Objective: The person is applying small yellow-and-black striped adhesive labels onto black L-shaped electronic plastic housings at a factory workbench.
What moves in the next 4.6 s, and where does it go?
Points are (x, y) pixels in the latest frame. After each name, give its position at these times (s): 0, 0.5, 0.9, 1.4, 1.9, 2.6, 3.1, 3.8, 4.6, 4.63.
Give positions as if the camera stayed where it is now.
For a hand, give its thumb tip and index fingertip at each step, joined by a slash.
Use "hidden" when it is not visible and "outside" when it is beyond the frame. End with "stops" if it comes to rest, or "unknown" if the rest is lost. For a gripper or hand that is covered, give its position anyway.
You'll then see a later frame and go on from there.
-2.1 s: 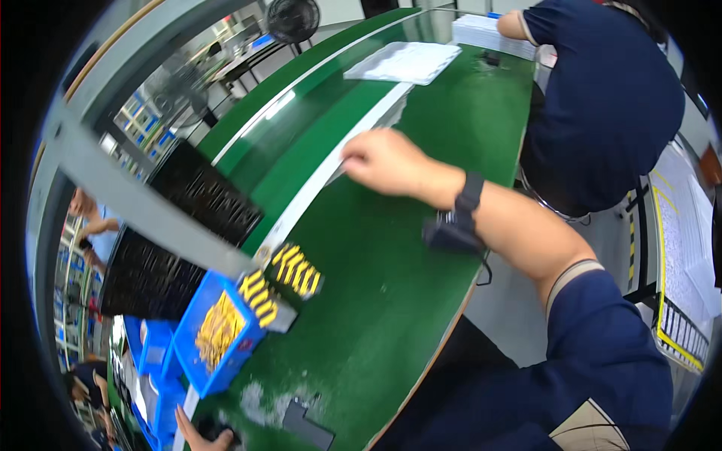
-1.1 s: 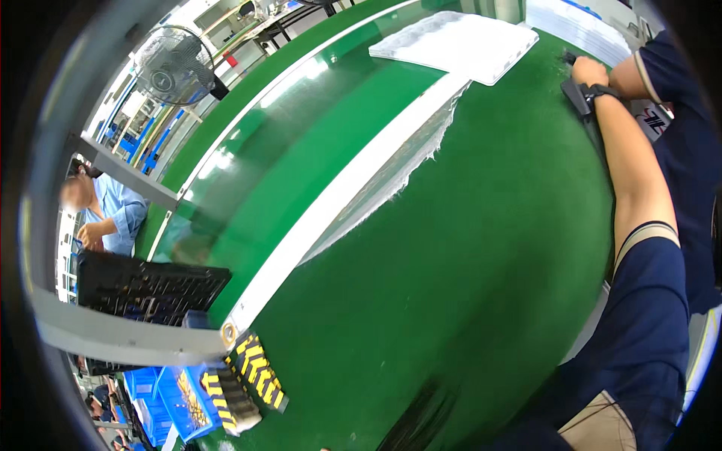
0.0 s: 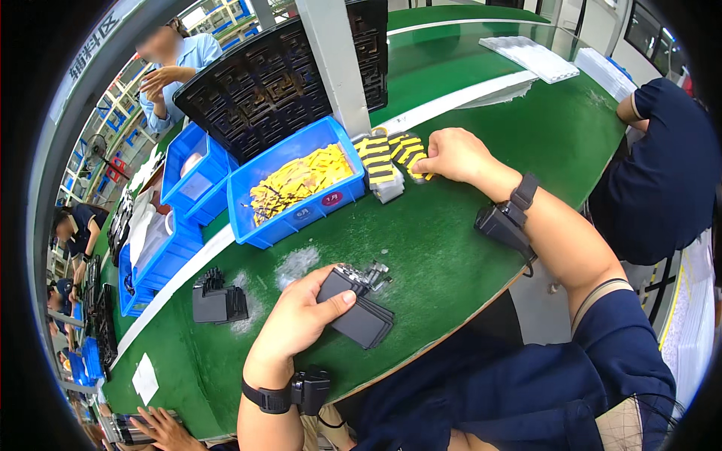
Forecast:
yellow-and-black striped label sheet: (411, 156) (421, 149) (331, 202) (336, 186) (334, 225) (331, 239) (337, 226) (336, 246) (332, 225) (332, 226)
black L-shaped housing: hidden hidden (350, 309) (350, 309) (351, 312) (333, 293) (341, 295) (324, 284) (321, 277) (321, 278)
left hand: (355, 298)/(350, 277) (388, 341)/(345, 258) (307, 256)/(295, 236) (287, 276)/(276, 264) (354, 300)/(329, 270) (319, 273)/(315, 257) (327, 278)/(319, 259) (307, 271)/(298, 252) (301, 268)/(294, 246) (302, 269)/(295, 246)
right hand: (421, 168)/(440, 159) (426, 155)/(431, 157) (318, 229)/(323, 227) (315, 211)/(315, 207) (318, 240)/(310, 230) (320, 246)/(317, 240) (319, 258)/(318, 247) (327, 253)/(318, 253) (319, 246)/(312, 236) (320, 243)/(312, 233)

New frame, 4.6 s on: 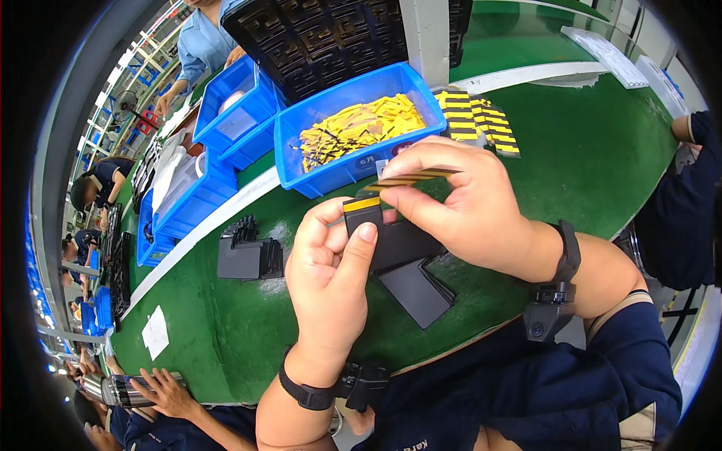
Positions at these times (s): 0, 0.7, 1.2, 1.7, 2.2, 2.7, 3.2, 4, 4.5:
yellow-and-black striped label sheet: (408, 179) (394, 188) (424, 164) (411, 233) (411, 252) (407, 255) (401, 197) (417, 156) (404, 179)
black L-shaped housing: (390, 240) (392, 241) (379, 234) (366, 246) (361, 251) (362, 251) (263, 225) (242, 254) (242, 254)
left hand: (366, 227)/(359, 198) (369, 229)/(358, 200) (360, 222)/(350, 200) (336, 219)/(320, 190) (334, 223)/(328, 205) (336, 223)/(336, 217) (232, 215)/(220, 194) (336, 231)/(328, 210) (416, 272)/(388, 226)
right hand: (392, 198)/(385, 185) (392, 205)/(389, 187) (416, 145)/(412, 134) (404, 252)/(395, 245) (409, 253)/(396, 254) (406, 257)/(397, 255) (392, 206)/(382, 199) (387, 178)/(383, 162) (389, 193)/(380, 178)

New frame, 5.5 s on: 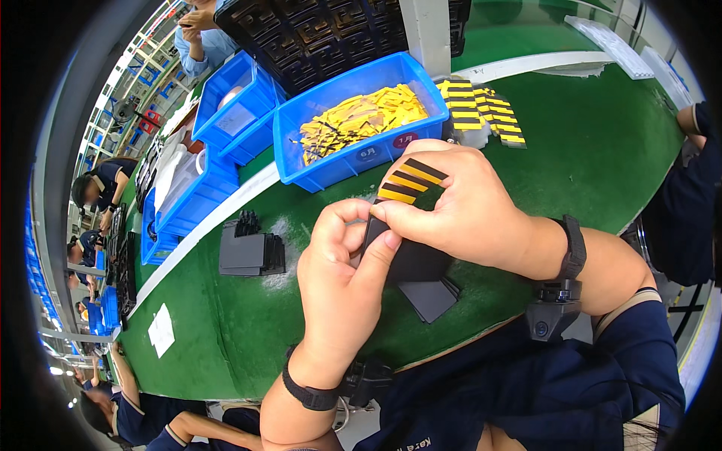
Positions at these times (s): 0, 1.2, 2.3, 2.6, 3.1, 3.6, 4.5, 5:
yellow-and-black striped label sheet: (408, 182) (416, 203) (406, 180) (401, 166) (404, 184) (400, 182) (412, 241) (411, 242)
black L-shaped housing: (408, 258) (386, 244) (392, 236) (394, 237) (393, 238) (394, 243) (366, 254) (364, 253)
left hand: (391, 233)/(376, 213) (361, 225)/(354, 196) (358, 221)/(358, 190) (363, 225)/(360, 192) (364, 223)/(361, 194) (380, 224)/(362, 197) (333, 217)/(318, 188) (338, 223)/(337, 208)
right hand: (393, 210)/(395, 190) (394, 212)/(395, 206) (400, 190)/(401, 175) (391, 190)/(384, 166) (396, 195)/(393, 182) (392, 200)/(397, 183) (404, 257)/(398, 250) (406, 252)/(409, 247)

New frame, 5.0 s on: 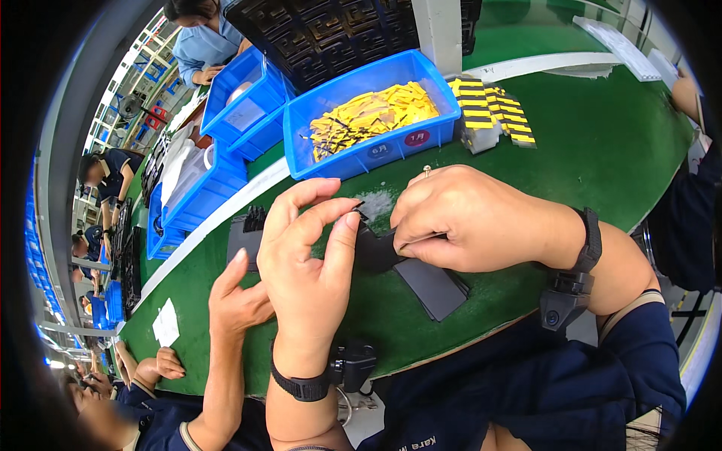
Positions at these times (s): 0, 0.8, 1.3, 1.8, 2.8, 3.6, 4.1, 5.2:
yellow-and-black striped label sheet: (422, 239) (417, 174) (402, 187) (406, 167) (404, 187) (402, 203) (403, 199) (428, 103)
black L-shaped housing: (377, 249) (300, 213) (263, 244) stops
black L-shaped housing: hidden (431, 270) (431, 270) (431, 270) (417, 255) (408, 249) (396, 235) (390, 225)
left hand: (350, 219)/(349, 204) (281, 203)/(260, 178) (376, 217)/(367, 187) (444, 282)/(416, 212) (404, 225)/(394, 199) (384, 222)/(380, 198) (377, 217)/(362, 191) (353, 205)/(348, 190)
right hand: (417, 249)/(420, 245) (402, 185)/(390, 182) (391, 206)/(386, 194) (406, 174)/(398, 165) (405, 194)/(401, 179) (418, 189)/(414, 180) (404, 209)/(406, 198) (431, 105)/(431, 102)

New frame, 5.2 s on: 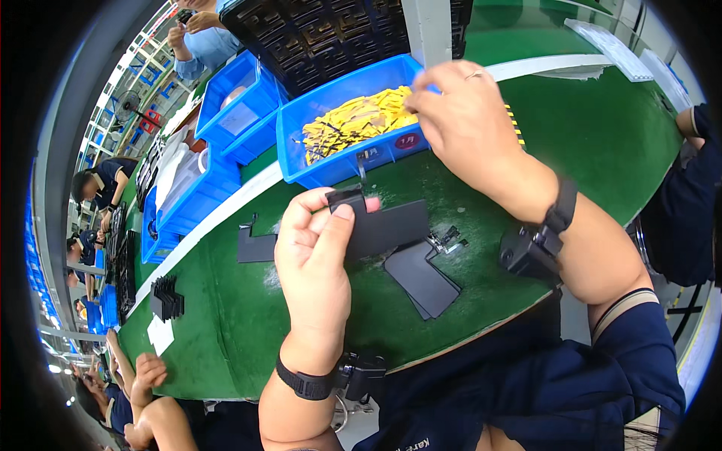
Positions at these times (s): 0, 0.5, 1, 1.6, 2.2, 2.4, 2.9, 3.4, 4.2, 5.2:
yellow-and-black striped label sheet: (417, 107) (408, 200) (410, 242) (403, 245) (385, 203) (389, 195) (382, 210) (378, 184) (387, 203) (386, 161)
black L-shaped housing: (379, 227) (354, 226) (361, 248) (358, 243) (323, 207) (251, 244) stops
black L-shaped housing: hidden hidden hidden hidden (422, 273) (422, 273) (422, 273) (432, 271) (406, 255) (399, 245)
left hand: (344, 208)/(339, 193) (312, 206)/(316, 195) (320, 215)/(314, 191) (326, 218)/(326, 208) (294, 200)/(274, 175) (227, 227)/(219, 221) (355, 216)/(347, 192) (448, 296)/(418, 223) (386, 226)/(386, 205) (374, 223)/(367, 200)
right hand: (420, 110)/(420, 106) (393, 210)/(387, 205) (407, 252)/(400, 252) (405, 249)/(398, 250) (400, 206)/(392, 201) (395, 195)/(382, 190) (386, 202)/(379, 191) (391, 182)/(386, 173) (388, 190)/(383, 186) (406, 176)/(408, 170)

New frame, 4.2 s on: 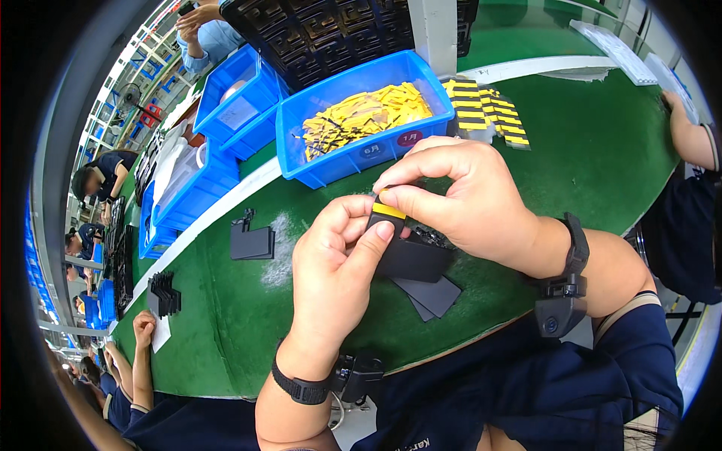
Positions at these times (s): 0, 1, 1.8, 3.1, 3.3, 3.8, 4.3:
yellow-and-black striped label sheet: (388, 201) (388, 158) (387, 175) (393, 244) (393, 248) (389, 235) (384, 223)
black L-shaped housing: (407, 256) (400, 245) (392, 234) (364, 240) (364, 243) (362, 242) (353, 213)
left hand: (387, 225)/(387, 203) (374, 221)/(368, 198) (364, 216)/(361, 186) (329, 205)/(307, 176) (327, 211)/(320, 185) (331, 213)/(328, 202) (349, 208)/(325, 177)
right hand: (390, 188)/(384, 183) (409, 173)/(411, 167) (403, 183)/(400, 170) (406, 246)/(398, 240) (407, 249)/(399, 247) unknown

